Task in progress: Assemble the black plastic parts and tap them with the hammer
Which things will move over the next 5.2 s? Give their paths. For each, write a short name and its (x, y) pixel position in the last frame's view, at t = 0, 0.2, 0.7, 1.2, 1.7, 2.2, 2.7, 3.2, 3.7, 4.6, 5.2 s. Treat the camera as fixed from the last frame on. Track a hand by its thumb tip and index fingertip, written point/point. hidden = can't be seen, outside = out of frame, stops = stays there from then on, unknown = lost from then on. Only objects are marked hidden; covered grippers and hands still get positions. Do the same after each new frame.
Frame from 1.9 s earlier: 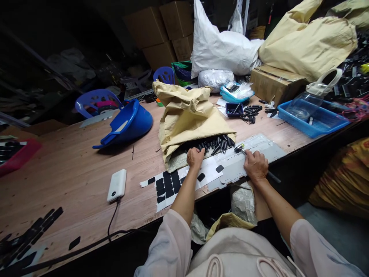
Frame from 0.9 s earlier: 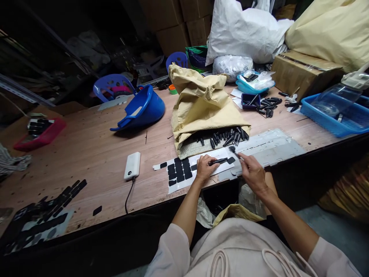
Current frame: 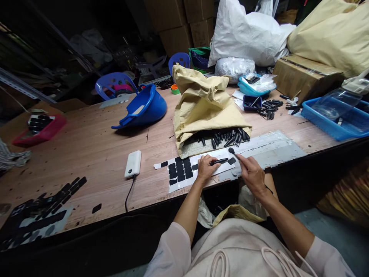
small hammer: (245, 164) (265, 155) (268, 156) (268, 155) (267, 156) (250, 162) (236, 172) (252, 159) (270, 153) stops
black plastic part: (220, 161) (220, 162) (224, 176) hidden hidden hidden hidden hidden hidden hidden hidden
black plastic part: hidden hidden hidden hidden (214, 152) (220, 160) (219, 161) (220, 162) (223, 168) hidden hidden
black plastic part: (204, 142) (204, 142) (204, 142) (204, 142) (204, 142) (204, 142) (204, 142) (204, 142) (204, 142) (203, 142) (219, 162)
left hand: (218, 164)/(218, 162) (219, 165)/(218, 161) (222, 178)/(223, 175) (216, 152)/(214, 152) (213, 157)/(212, 155) (219, 164)/(218, 161) (219, 164)/(219, 162) (219, 165)/(219, 162) (222, 172)/(222, 169) (204, 145)/(203, 146) (219, 163)/(219, 161)
right hand: (241, 161)/(237, 154) (261, 152)/(258, 147) (265, 152)/(262, 147) (264, 152)/(262, 147) (264, 152)/(261, 148) (247, 158)/(242, 151) (232, 166)/(225, 160) (250, 157)/(245, 150) (266, 149)/(264, 146) stops

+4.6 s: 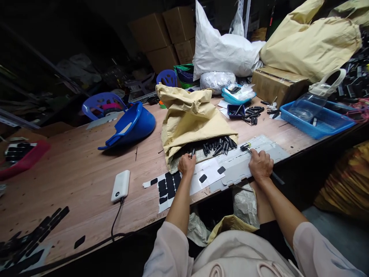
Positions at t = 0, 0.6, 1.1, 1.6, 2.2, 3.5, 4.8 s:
small hammer: (257, 158) (257, 158) (226, 177) (228, 179) (250, 167) (249, 168) (230, 176)
black plastic part: (192, 154) (209, 172) (208, 172) (208, 172) (210, 172) hidden hidden
black plastic part: hidden hidden hidden hidden hidden (211, 163) (209, 171)
left hand: (193, 156)/(193, 158) (210, 173)/(210, 171) (210, 175)/(210, 171) (210, 175)/(210, 172) (211, 174)/(210, 171) (211, 166)/(210, 164) (209, 173)/(209, 171)
right hand: (253, 154)/(251, 151) (253, 155)/(251, 150) (221, 175)/(215, 169) (224, 175)/(217, 170) (244, 163)/(240, 159) (243, 165)/(240, 159) (226, 172)/(220, 167)

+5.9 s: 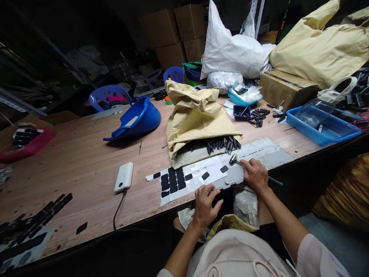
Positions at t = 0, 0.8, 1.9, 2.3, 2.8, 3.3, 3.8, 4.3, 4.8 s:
small hammer: (250, 168) (250, 169) (229, 174) (233, 171) (250, 167) (250, 167) (251, 167) (251, 166) (229, 173)
black plastic part: hidden (208, 146) (212, 170) (215, 169) (216, 169) (222, 196) hidden hidden hidden
black plastic part: hidden hidden (207, 150) (207, 150) (207, 150) (207, 150) (207, 150) (214, 167) (213, 169)
left hand: (219, 198)/(220, 191) (209, 145)/(207, 146) (215, 170)/(214, 169) (215, 171)/(215, 168) (215, 171)/(215, 169) (222, 198)/(222, 193) (209, 151)/(207, 152) (213, 171)/(213, 167) (214, 171)/(214, 168)
right hand: (245, 165)/(241, 161) (244, 167)/(241, 162) (226, 172)/(218, 166) (230, 170)/(223, 164) (244, 163)/(240, 158) (245, 164)/(242, 160) (245, 164)/(242, 160) (246, 164)/(242, 160) (224, 171)/(218, 165)

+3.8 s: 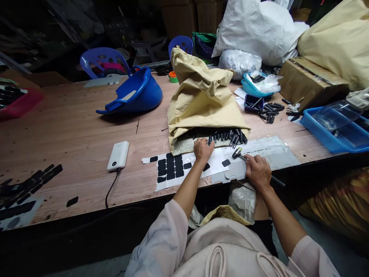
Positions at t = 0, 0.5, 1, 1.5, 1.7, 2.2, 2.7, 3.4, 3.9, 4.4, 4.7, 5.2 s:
small hammer: (254, 165) (254, 164) (231, 168) (232, 171) (241, 165) (257, 161) (257, 160) (256, 160) (256, 161) (255, 161) (255, 161) (232, 170)
black plastic part: (210, 140) (215, 159) (214, 161) (213, 161) (215, 160) (215, 166) hidden hidden hidden hidden hidden hidden
black plastic part: hidden hidden hidden hidden hidden hidden hidden (198, 144) (211, 158) (209, 158) (215, 160) (214, 162)
left hand: (211, 142)/(209, 142) (214, 163)/(214, 159) (214, 163)/(214, 160) (214, 163)/(214, 160) (214, 164)/(214, 161) (214, 170)/(215, 167) (212, 167)/(212, 159) (197, 148)/(196, 148) (210, 165)/(209, 162) (209, 162)/(209, 160) (213, 164)/(213, 160) (214, 165)/(214, 161)
right hand: (248, 161)/(245, 156) (249, 160)/(245, 156) (226, 165)/(221, 158) (228, 166)/(223, 161) (237, 163)/(232, 157) (251, 157)/(247, 154) (250, 157)/(247, 154) (249, 157)/(248, 155) (249, 157)/(247, 154) (249, 157)/(247, 155) (249, 157)/(247, 155) (226, 166)/(222, 159)

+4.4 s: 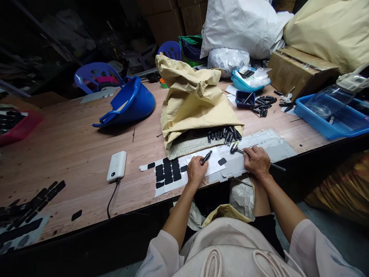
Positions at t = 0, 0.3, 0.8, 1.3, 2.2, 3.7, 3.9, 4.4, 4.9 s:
small hammer: (252, 156) (252, 156) (228, 168) (226, 168) (262, 156) (263, 155) (263, 155) (241, 163) (226, 172)
black plastic part: (206, 158) (211, 160) (211, 162) (211, 161) (214, 161) hidden hidden hidden hidden
black plastic part: hidden hidden hidden hidden hidden (205, 147) (212, 160) stops
left hand: (206, 162)/(205, 160) (210, 164)/(210, 160) (211, 164)/(211, 161) (212, 163)/(212, 161) (212, 164)/(212, 161) (204, 150)/(203, 149) (211, 163)/(211, 160) stops
right hand: (245, 153)/(243, 151) (245, 153)/(243, 151) (222, 165)/(217, 158) (220, 166)/(215, 159) (256, 151)/(253, 146) (257, 150)/(256, 146) (257, 150)/(257, 145) (236, 159)/(233, 157) (222, 168)/(213, 162)

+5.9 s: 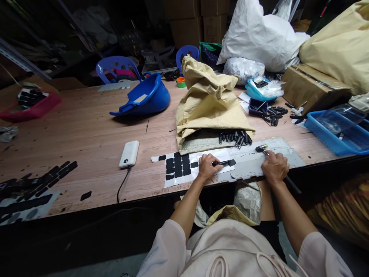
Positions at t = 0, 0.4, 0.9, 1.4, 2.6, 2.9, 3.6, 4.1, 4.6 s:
small hammer: (273, 161) (273, 161) (273, 163) (272, 163) (237, 171) (241, 168) (270, 162) stops
black plastic part: (221, 163) (226, 172) hidden hidden hidden hidden hidden hidden hidden
black plastic part: hidden hidden hidden (216, 157) (219, 161) (219, 161) (221, 174) hidden hidden
left hand: (221, 167)/(220, 165) (228, 177)/(226, 172) (220, 139)/(219, 140) (216, 160)/(216, 158) (219, 162)/(220, 160) (219, 162)/(220, 160) (221, 177)/(221, 173) (223, 143)/(220, 140) (219, 137)/(219, 137)
right hand: (268, 156)/(267, 152) (267, 157)/(266, 152) (267, 157)/(266, 153) (266, 157)/(266, 152) (233, 167)/(226, 159) (237, 165)/(231, 157) (264, 155)/(262, 150) stops

